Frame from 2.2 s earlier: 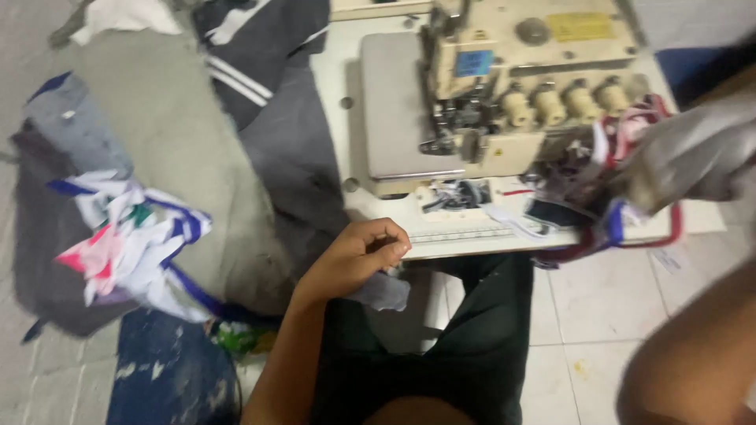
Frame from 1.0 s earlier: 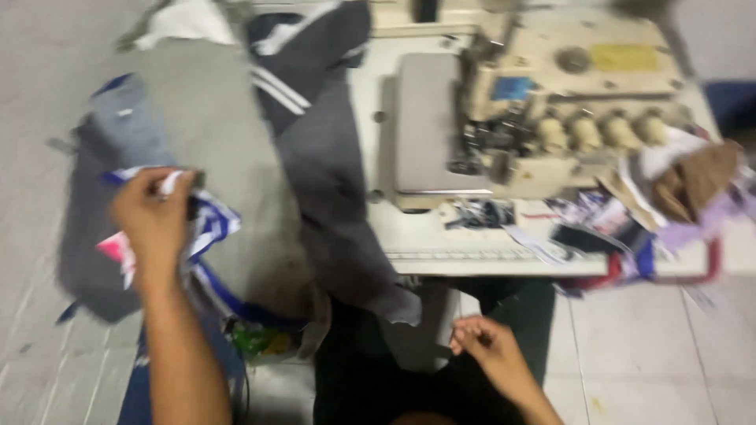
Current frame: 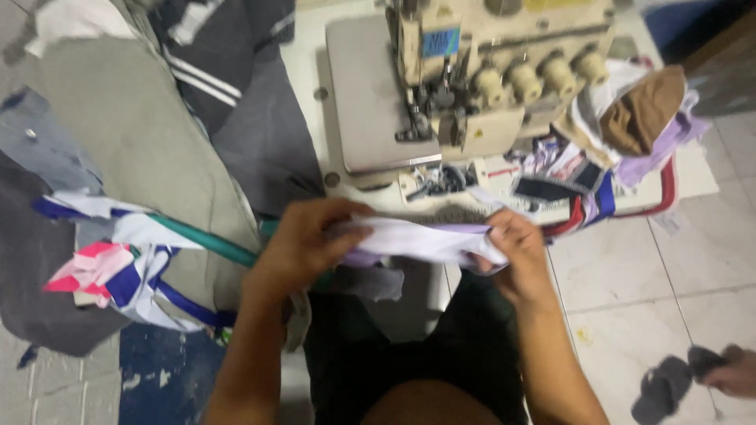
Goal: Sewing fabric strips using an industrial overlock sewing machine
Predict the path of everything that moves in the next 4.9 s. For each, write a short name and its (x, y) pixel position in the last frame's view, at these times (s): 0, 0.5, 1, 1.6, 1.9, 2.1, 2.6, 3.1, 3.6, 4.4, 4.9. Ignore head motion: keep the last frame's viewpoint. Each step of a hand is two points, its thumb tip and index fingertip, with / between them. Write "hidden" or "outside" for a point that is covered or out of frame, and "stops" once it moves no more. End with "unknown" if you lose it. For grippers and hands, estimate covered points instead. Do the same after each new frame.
lavender and white fabric strip: (408, 241) (438, 228) (441, 232) (410, 188) (418, 218) (416, 223) (412, 228) (436, 288) (465, 313) (402, 213) (420, 184)
left hand: (368, 232)/(374, 210) (350, 208)/(355, 183) (355, 154)/(356, 154) (383, 148)/(391, 151) (408, 165)/(418, 154) (401, 169)/(416, 152) (402, 180)/(420, 160) (413, 179)/(425, 164) (455, 326)/(464, 308) (397, 142)/(407, 154) (395, 147)/(409, 144)
right hand: (493, 231)/(489, 233) (579, 218)/(574, 221) (540, 296)/(534, 296) (428, 228)/(424, 187) (427, 272)/(424, 251) (418, 278)/(420, 291) (422, 299)/(419, 310) (449, 326)/(428, 338) (472, 323)/(449, 317) (405, 268)/(396, 231) (431, 187)/(418, 184)

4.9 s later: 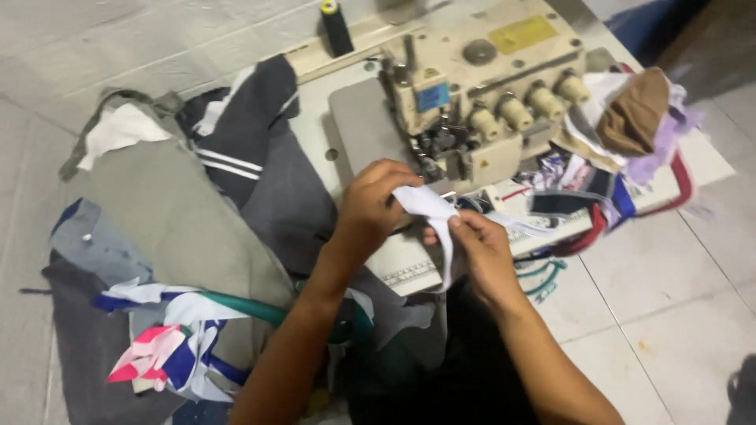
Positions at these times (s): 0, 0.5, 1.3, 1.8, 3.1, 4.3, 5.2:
lavender and white fabric strip: (437, 218) (479, 228) (464, 252) (449, 227) (449, 223) (437, 216) (448, 226)
left hand: (408, 190)/(420, 185) (480, 212)/(483, 201) (465, 212)/(470, 203) (417, 189)/(412, 203) (418, 170)/(407, 183) (391, 129)/(384, 131) (429, 190)/(422, 174)
right hand: (447, 219)/(435, 219) (471, 221)/(461, 228) (477, 208)/(468, 209) (456, 240)/(444, 252) (464, 241)/(448, 260) (445, 238)/(433, 257) (459, 245)/(443, 251)

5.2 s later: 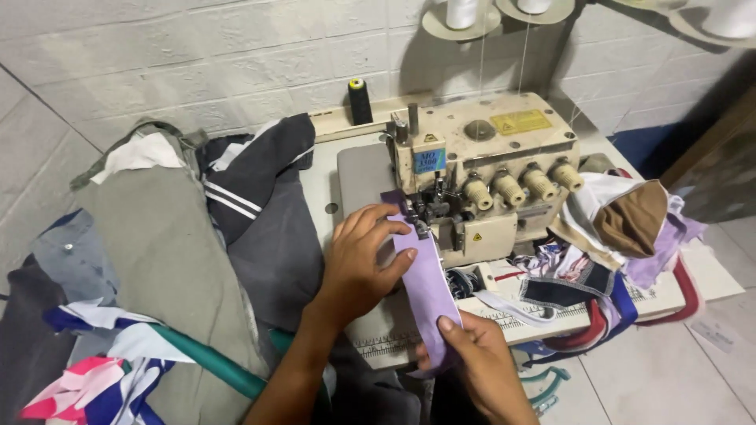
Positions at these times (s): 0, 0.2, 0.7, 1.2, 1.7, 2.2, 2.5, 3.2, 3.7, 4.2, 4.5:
lavender and white fabric strip: (429, 295) (429, 295) (430, 294) (426, 285) (424, 279) (425, 275) (422, 270) (422, 265) (420, 260) (421, 257) (420, 252)
left hand: (412, 253)/(408, 236) (413, 252)/(409, 236) (408, 243)/(407, 221) (401, 222)/(395, 210) (397, 210)/(388, 192) (392, 201)/(387, 173) (389, 194)/(387, 165) (383, 179)/(384, 151) (382, 153)/(380, 130) (375, 136)/(370, 122) (366, 131)/(364, 119)
right hand: (440, 319)/(422, 325) (441, 326)/(423, 331) (438, 320)/(422, 328) (430, 310)/(414, 334) (432, 308)/(413, 338) (432, 318)/(417, 342) (430, 325)/(413, 347) (435, 321)/(417, 346) (434, 307)/(419, 332) (434, 305)/(419, 324) (432, 305)/(418, 315)

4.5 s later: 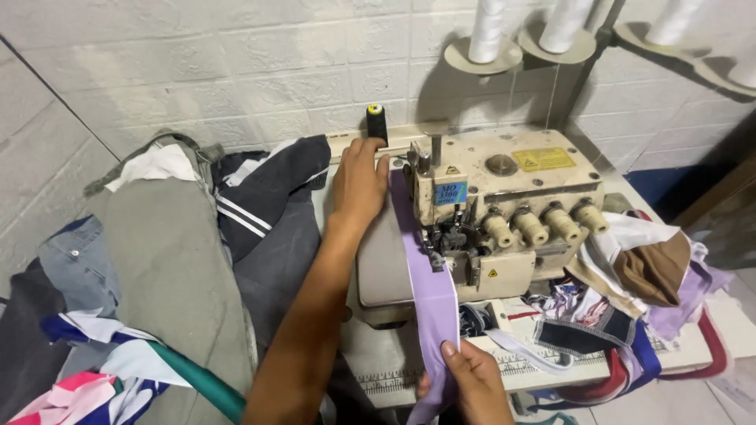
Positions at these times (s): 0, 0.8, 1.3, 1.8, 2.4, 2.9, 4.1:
left hand: (385, 160)/(384, 148) (403, 207)/(401, 184) (400, 211)/(402, 182) (404, 206)/(402, 183) (391, 206)/(398, 182) (416, 249)/(420, 243) (405, 230)/(401, 219)
right hand: (443, 344)/(426, 354) (446, 352)/(429, 350) (446, 352)/(425, 354) (445, 351)/(427, 358) (446, 351)/(434, 367) (445, 349)/(437, 355) (462, 395)/(448, 381)

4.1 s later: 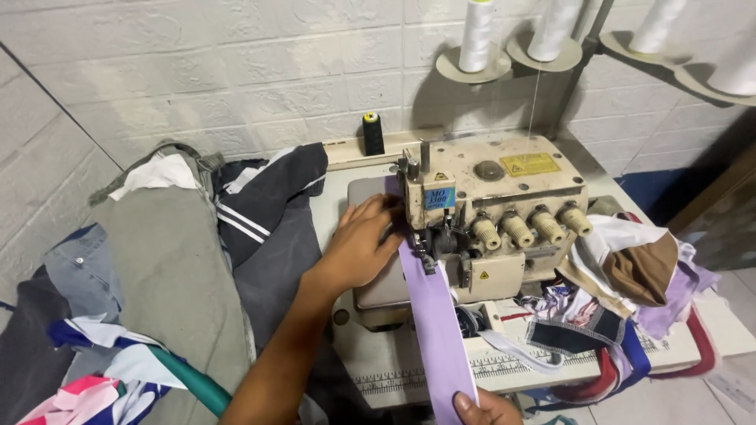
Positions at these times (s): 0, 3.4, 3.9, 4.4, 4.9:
left hand: (398, 234)/(394, 223) (399, 229)/(390, 196) (400, 224)/(393, 190) (390, 210)/(389, 177) (383, 189)/(392, 174)

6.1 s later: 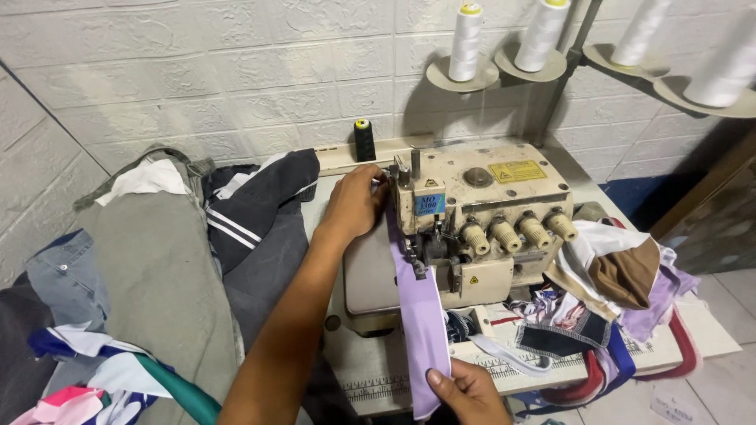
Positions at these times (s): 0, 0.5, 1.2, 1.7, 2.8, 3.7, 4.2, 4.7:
lavender and white fabric strip: (419, 293) (417, 284) (416, 280) (405, 259) (405, 264) (404, 260) (409, 269) (407, 267)
left hand: (374, 190)/(385, 182) (371, 194)/(386, 175) (370, 182)/(386, 175) (367, 187)/(384, 170) (376, 226)/(377, 233) (386, 227)/(373, 248) (409, 271)/(404, 259) (417, 286)/(403, 243)
right hand: (428, 374)/(411, 368) (431, 367)/(416, 377) (429, 362)/(419, 378) (436, 346)/(431, 363) (434, 356)/(426, 360) (464, 347)/(477, 380) (448, 346)/(455, 371) (445, 347)/(451, 371)

